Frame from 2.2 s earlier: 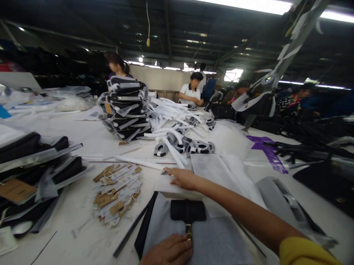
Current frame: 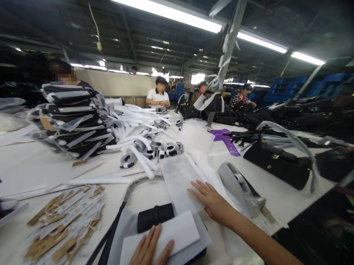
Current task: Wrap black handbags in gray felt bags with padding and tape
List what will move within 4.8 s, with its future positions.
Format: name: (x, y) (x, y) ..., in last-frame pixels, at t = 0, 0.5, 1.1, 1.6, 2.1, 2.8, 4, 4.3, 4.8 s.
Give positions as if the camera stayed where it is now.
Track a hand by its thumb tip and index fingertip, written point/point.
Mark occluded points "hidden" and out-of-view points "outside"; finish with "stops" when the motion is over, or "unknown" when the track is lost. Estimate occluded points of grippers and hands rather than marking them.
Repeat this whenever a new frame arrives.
black handbag with gray felt cover: (158, 233) (158, 233) (158, 233) (158, 233) (158, 233) (158, 233) (158, 233) (158, 233) (143, 238)
white rectangular foam pad: (161, 239) (161, 239) (161, 239) (160, 252) (160, 249) (160, 249) (160, 249) (160, 249) (143, 251)
translucent white wrapping sheet: (183, 181) (170, 119) (166, 146) (166, 146) (166, 146) (166, 146) (166, 146) (166, 146) hidden
right hand: (213, 206)/(190, 192) (186, 115)/(180, 104) (183, 190)/(175, 186) (187, 249)/(175, 237) (201, 178)/(203, 173) outside outside/(211, 259) outside outside

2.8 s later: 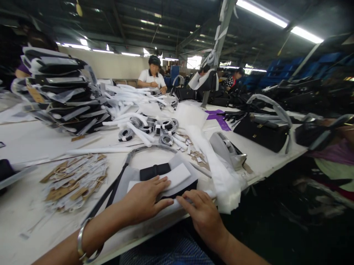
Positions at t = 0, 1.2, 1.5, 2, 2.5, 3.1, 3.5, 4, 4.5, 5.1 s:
black handbag with gray felt cover: (155, 184) (155, 184) (155, 184) (144, 186) (136, 181) (135, 180) (138, 177) (150, 182) (140, 195) (140, 195)
white rectangular foam pad: (159, 184) (159, 184) (159, 184) (145, 186) (131, 181) (128, 179) (130, 178) (151, 181) (141, 197) (141, 197)
thin white wrapping strip: hidden hidden hidden hidden (216, 177) (186, 206) (177, 189) (170, 174) (164, 164) (153, 177)
left hand: (169, 200)/(170, 182) (166, 196)/(180, 181) (168, 196)/(181, 182) (164, 196)/(168, 177) (152, 184)/(153, 165) (148, 181)/(148, 162) (149, 182)/(150, 164) (159, 190)/(171, 178) (153, 207)/(166, 192) (156, 208)/(164, 193)
right hand: (188, 205)/(176, 199) (204, 195)/(199, 190) (198, 199)/(194, 194) (189, 200)/(190, 201) (216, 173)/(212, 170) (191, 195)/(184, 197) unknown

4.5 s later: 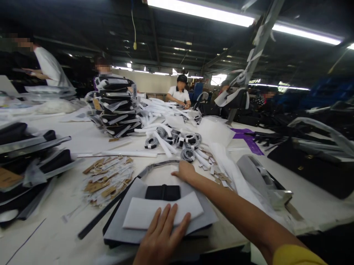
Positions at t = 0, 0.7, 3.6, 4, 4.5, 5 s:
thin white wrapping strip: (185, 180) (178, 194) (183, 169) (181, 183) (183, 197) (186, 199)
right hand: (172, 170)/(178, 169) (179, 196)/(177, 192) (174, 160)/(174, 162) (182, 179)/(180, 183) (192, 214)/(183, 211) (200, 232)/(188, 222)

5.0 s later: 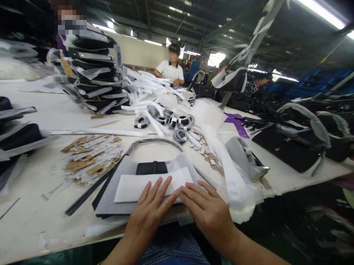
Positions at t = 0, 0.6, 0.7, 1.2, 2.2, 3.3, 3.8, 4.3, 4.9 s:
thin white wrapping strip: (178, 175) (178, 178) (177, 179) (180, 180) (183, 179) (183, 182) (184, 180) (184, 180) (186, 183)
left hand: (166, 204)/(179, 189) (174, 210)/(185, 196) (174, 209)/(184, 196) (175, 208)/(184, 196) (172, 210)/(184, 197) (170, 207)/(184, 196) stops
right hand: (190, 202)/(178, 195) (176, 174)/(169, 167) (167, 172)/(163, 161) (169, 170)/(171, 169) (193, 229)/(186, 229) (184, 239)/(178, 223) (187, 226)/(179, 223) (190, 234)/(180, 230) (195, 226)/(185, 221)

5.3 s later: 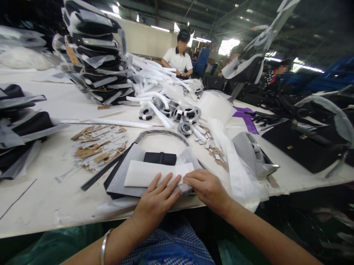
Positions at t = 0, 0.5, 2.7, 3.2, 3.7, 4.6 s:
piece of clear tape: hidden hidden (263, 152) (284, 175) (274, 178) (189, 179)
right hand: (190, 182)/(182, 183) (183, 179)/(187, 180) (262, 146)/(265, 151) (290, 170)/(287, 174) (278, 175)/(274, 177) (193, 197)/(199, 192)

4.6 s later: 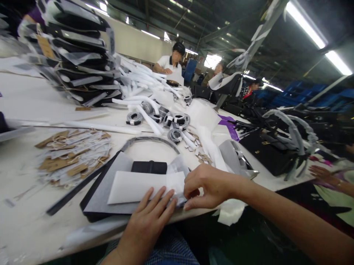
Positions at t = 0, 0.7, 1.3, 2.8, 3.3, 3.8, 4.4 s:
piece of clear tape: (183, 191) (160, 184) (165, 179) (180, 183) (186, 185) stops
left hand: (166, 213)/(178, 200) (166, 212)/(177, 199) (164, 211)/(175, 200) (169, 215)/(180, 202) (170, 218)/(181, 205) (167, 215)/(181, 204) (127, 206)/(145, 188)
right hand: (187, 211)/(193, 205) (173, 189)/(174, 185) (171, 183)/(173, 170) (172, 193)/(164, 161) (170, 181)/(164, 162) (170, 181)/(164, 166) (186, 201)/(173, 194)

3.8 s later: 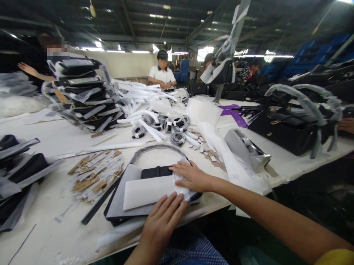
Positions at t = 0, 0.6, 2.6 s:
black handbag with gray felt cover: (155, 191) (155, 191) (146, 167)
white rectangular foam pad: (157, 191) (157, 191) (142, 160)
thin white wrapping strip: (181, 185) (181, 185) (162, 146)
left hand: (176, 214)/(188, 202) (141, 210)/(152, 192) (138, 193)/(133, 175)
right hand: (176, 183)/(170, 170) (194, 198)/(179, 193) (226, 160)/(221, 158)

